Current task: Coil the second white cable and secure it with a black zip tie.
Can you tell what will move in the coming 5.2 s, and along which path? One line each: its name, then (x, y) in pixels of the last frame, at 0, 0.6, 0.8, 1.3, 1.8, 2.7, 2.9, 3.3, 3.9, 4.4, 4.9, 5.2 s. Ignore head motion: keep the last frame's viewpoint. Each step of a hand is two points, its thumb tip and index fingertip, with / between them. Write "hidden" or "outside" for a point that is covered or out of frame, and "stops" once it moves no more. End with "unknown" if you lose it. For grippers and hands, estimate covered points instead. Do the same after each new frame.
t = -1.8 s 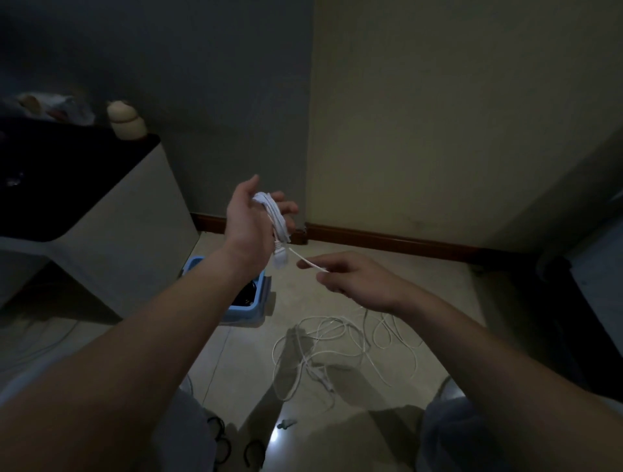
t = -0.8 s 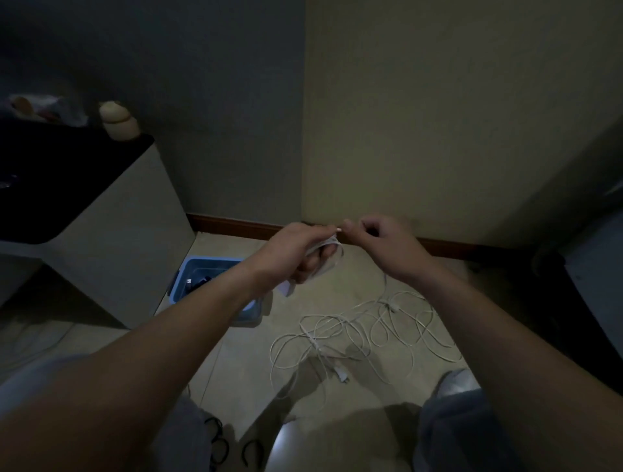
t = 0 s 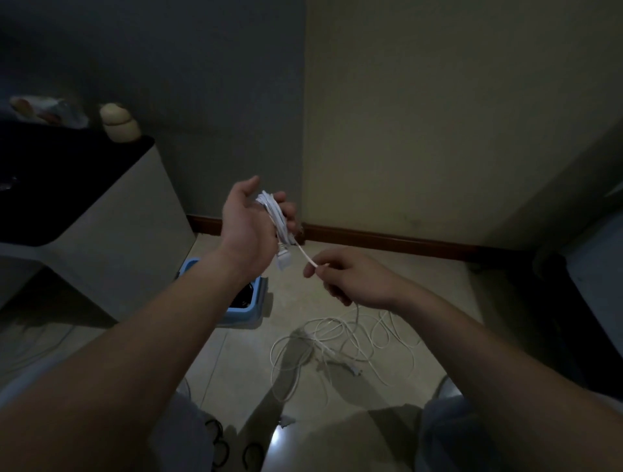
white cable with tag: (275, 216) (314, 254) (325, 259) (334, 271) (304, 232) (289, 219) (316, 248) (322, 255) (303, 234) (269, 220) (309, 245) (317, 259)
left hand: (258, 181)/(285, 198) (320, 224)/(336, 246) (333, 229)/(350, 266) (348, 235)/(340, 271) (291, 200)/(301, 217) (310, 224)/(304, 234) (320, 221)/(322, 264) (333, 223)/(337, 267) (285, 193)/(302, 219) (246, 179)/(276, 203) (314, 211)/(326, 258) (327, 223)/(335, 274)
right hand: (318, 264)/(309, 278) (320, 269)/(323, 283) (320, 268)/(351, 256) (342, 237)/(344, 244) (331, 248)/(315, 253) (315, 261)/(320, 282) (328, 251)/(321, 260) (336, 238)/(343, 243) (334, 255)/(334, 269) (309, 279)/(292, 269) (320, 253)/(318, 267) (327, 244)/(359, 239)

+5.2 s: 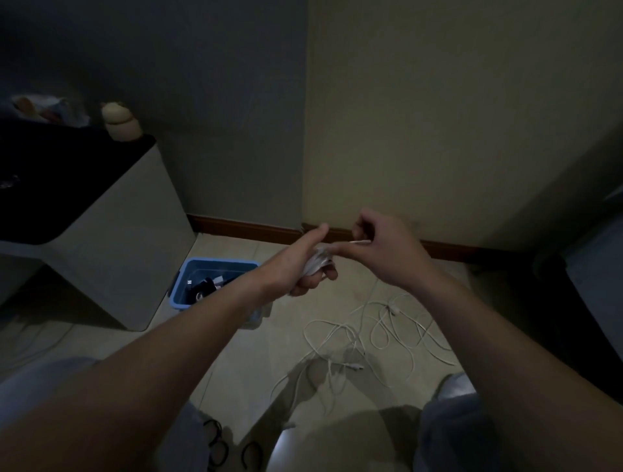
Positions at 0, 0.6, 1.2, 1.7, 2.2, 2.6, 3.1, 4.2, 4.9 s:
white cable with tag: (317, 260) (312, 245) (277, 225) (307, 248) (321, 254) (314, 242) (276, 223) (322, 255) (293, 230)
left hand: (328, 223)/(335, 274) (304, 208)/(315, 236) (251, 184)/(288, 208) (307, 205)/(322, 254) (326, 227)/(330, 258) (308, 208)/(313, 231) (252, 185)/(288, 203) (327, 226)/(334, 260) (271, 195)/(294, 212)
right hand: (328, 245)/(360, 239) (336, 239)/(340, 262) (313, 270)/(306, 281) (326, 241)/(324, 251) (340, 227)/(344, 238) (336, 233)/(339, 263) (308, 274)/(299, 273) (337, 232)/(340, 237) (327, 260)/(319, 274)

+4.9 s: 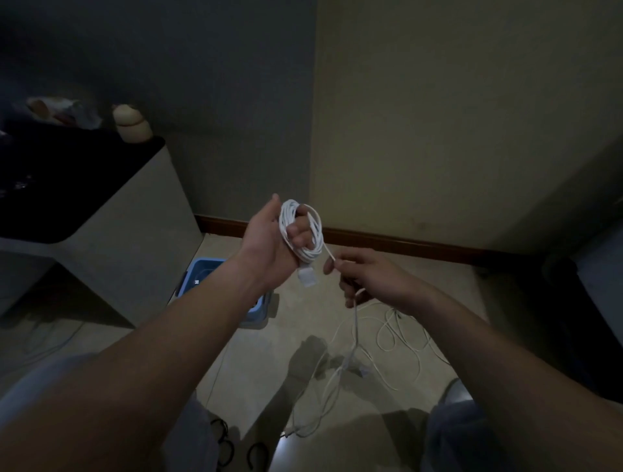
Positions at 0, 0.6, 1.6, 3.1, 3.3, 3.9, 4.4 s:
white cable with tag: (302, 231) (286, 210) (321, 269) (298, 215) (314, 225) (320, 270) (311, 238)
left hand: (280, 195)/(303, 213) (293, 190)/(308, 217) (340, 228)/(322, 269) (313, 201)/(328, 217) (326, 201)/(341, 239) (355, 241)/(322, 267) (315, 201)/(302, 229)
right hand: (335, 260)/(327, 274) (311, 266)/(305, 273) (346, 247)/(376, 257) (326, 251)/(317, 239) (335, 251)/(331, 238) (354, 250)/(357, 243) (363, 254)/(365, 264)

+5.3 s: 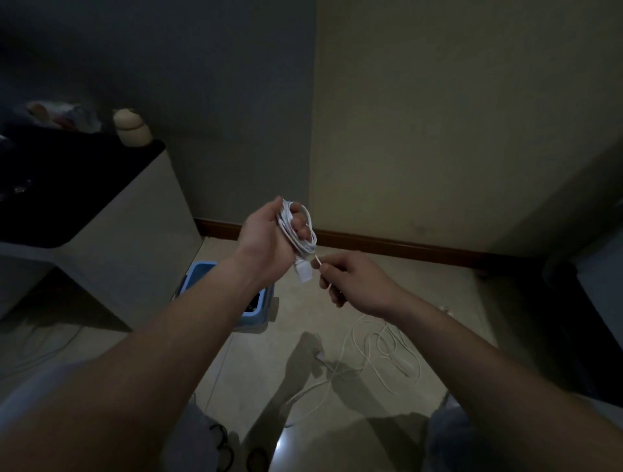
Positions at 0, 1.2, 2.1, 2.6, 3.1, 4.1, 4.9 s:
white cable with tag: (296, 231) (300, 245) (264, 287) (234, 362) (216, 356) (248, 263) (294, 254)
black cable tie strap: (218, 435) (218, 435) (218, 435) (218, 435) (215, 438) (279, 265) (323, 258)
left hand: (280, 202)/(295, 211) (283, 219)/(308, 232) (286, 278)/(274, 302) (245, 373)/(227, 371) (223, 364)/(210, 363) (268, 255)/(263, 270) (309, 230)/(302, 243)
right hand: (322, 264)/(315, 279) (303, 249)/(328, 278) (281, 336)/(277, 342) (258, 419)/(249, 408) (223, 456)/(226, 445) (293, 276)/(296, 255) (310, 241)/(303, 239)

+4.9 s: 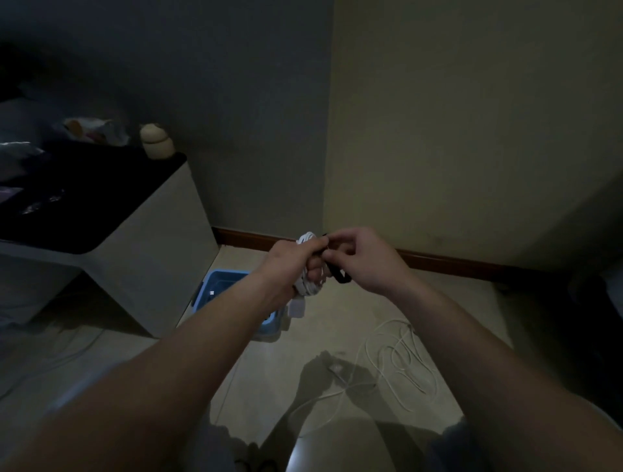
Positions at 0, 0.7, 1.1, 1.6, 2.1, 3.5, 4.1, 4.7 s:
white cable with tag: (309, 265) (307, 254) (305, 252) (308, 255) (309, 255) (304, 258) (313, 253) (334, 242)
black cable tie strap: (338, 270) (344, 219) (330, 234) (351, 229) (350, 232) (313, 273) (321, 263) (351, 250)
left hand: (324, 241)/(317, 253) (315, 229)/(323, 227) (310, 232)/(319, 228) (312, 233)/(328, 237) (315, 230)/(320, 229) (308, 232)/(323, 229) (310, 229)/(335, 245) (331, 267)/(341, 258)
right hand: (325, 252)/(317, 249) (351, 236)/(346, 234) (335, 234)/(337, 242) (345, 232)/(335, 220) (343, 227)/(339, 226) (309, 285)/(304, 252) (317, 280)/(313, 257) (348, 266)/(341, 254)

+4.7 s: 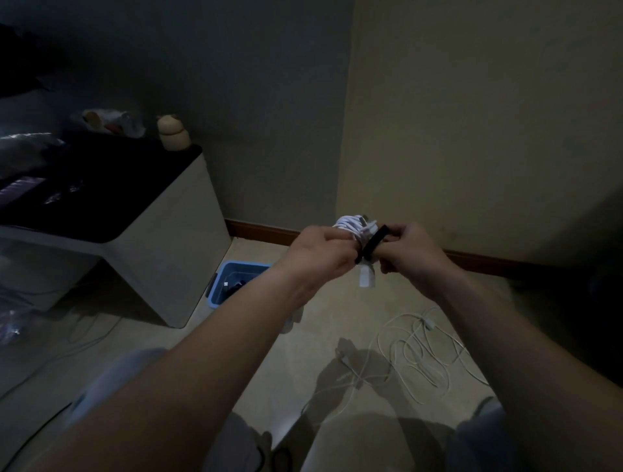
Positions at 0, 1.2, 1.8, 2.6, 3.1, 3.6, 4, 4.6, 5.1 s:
white cable with tag: (355, 234) (360, 271) (353, 277) (360, 283) (359, 300) (354, 300) (358, 299) (360, 280) (359, 274)
black cable tie strap: (374, 241) (376, 250) (369, 257) (384, 236) (384, 234) (379, 238) (378, 245) (379, 233) (385, 227)
left hand: (352, 258)/(363, 250) (367, 262)/(365, 252) (358, 276)/(359, 269) (363, 279)/(367, 271) (354, 290)/(375, 277) (361, 278)/(365, 273) (360, 283)/(366, 276) (351, 254)/(355, 256) (344, 244)/(346, 239)
right hand: (368, 258)/(362, 246) (370, 266)/(362, 262) (363, 269)/(361, 272) (371, 224)/(362, 268) (366, 239)/(370, 273) (364, 245)/(360, 264) (365, 245)/(365, 266) (368, 229)/(352, 251) (374, 227)/(376, 244)

